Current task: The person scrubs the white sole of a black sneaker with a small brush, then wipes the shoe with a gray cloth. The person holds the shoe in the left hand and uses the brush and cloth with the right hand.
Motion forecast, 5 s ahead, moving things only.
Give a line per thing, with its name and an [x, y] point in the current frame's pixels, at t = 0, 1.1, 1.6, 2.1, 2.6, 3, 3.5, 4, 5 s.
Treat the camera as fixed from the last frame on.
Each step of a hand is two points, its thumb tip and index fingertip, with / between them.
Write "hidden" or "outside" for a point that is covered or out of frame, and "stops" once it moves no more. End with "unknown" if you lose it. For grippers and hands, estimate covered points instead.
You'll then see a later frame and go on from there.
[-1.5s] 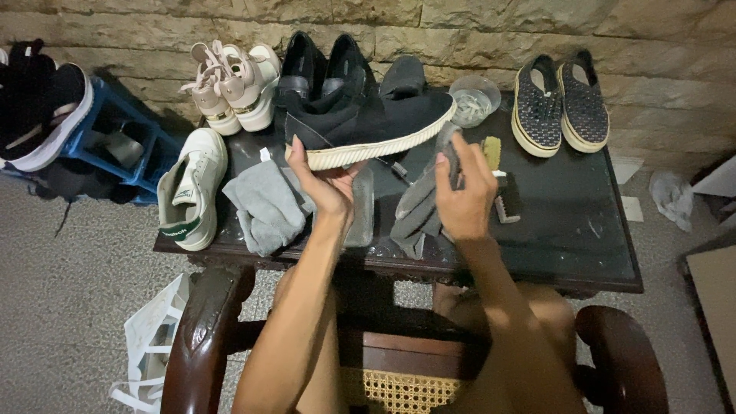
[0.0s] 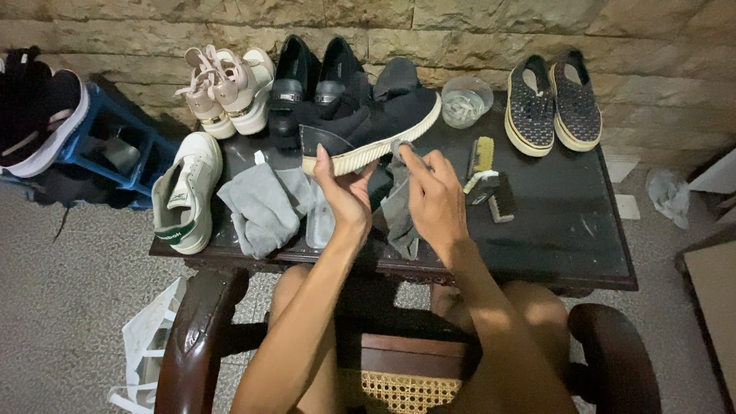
black slip-on sneaker with white sole: [370, 130] [423, 143] [397, 144] [402, 144] [395, 132] [385, 130] [310, 119] [292, 116] [290, 111]
dark gray cloth: [398, 207] [423, 220] stops
small black-handled brush with pale bristles: [481, 186] [481, 186] [481, 186] [481, 186] [481, 186] [483, 162] [368, 161] [329, 209] [340, 190]
left hand: [318, 148]/[325, 136] [325, 152]/[327, 124] [314, 155]/[343, 115] [315, 154]/[340, 129] [314, 149]/[330, 140] [301, 145]/[317, 132] [227, 160]/[247, 136] [216, 164]/[235, 141] [216, 163]/[236, 130]
right hand: [416, 170]/[403, 148] [526, 154]/[477, 129] [475, 135]/[481, 109] [484, 141]/[497, 112] [480, 170]/[511, 152] [482, 168]/[521, 139] [373, 160]/[388, 141] [323, 209]/[324, 197] [348, 200]/[341, 160]

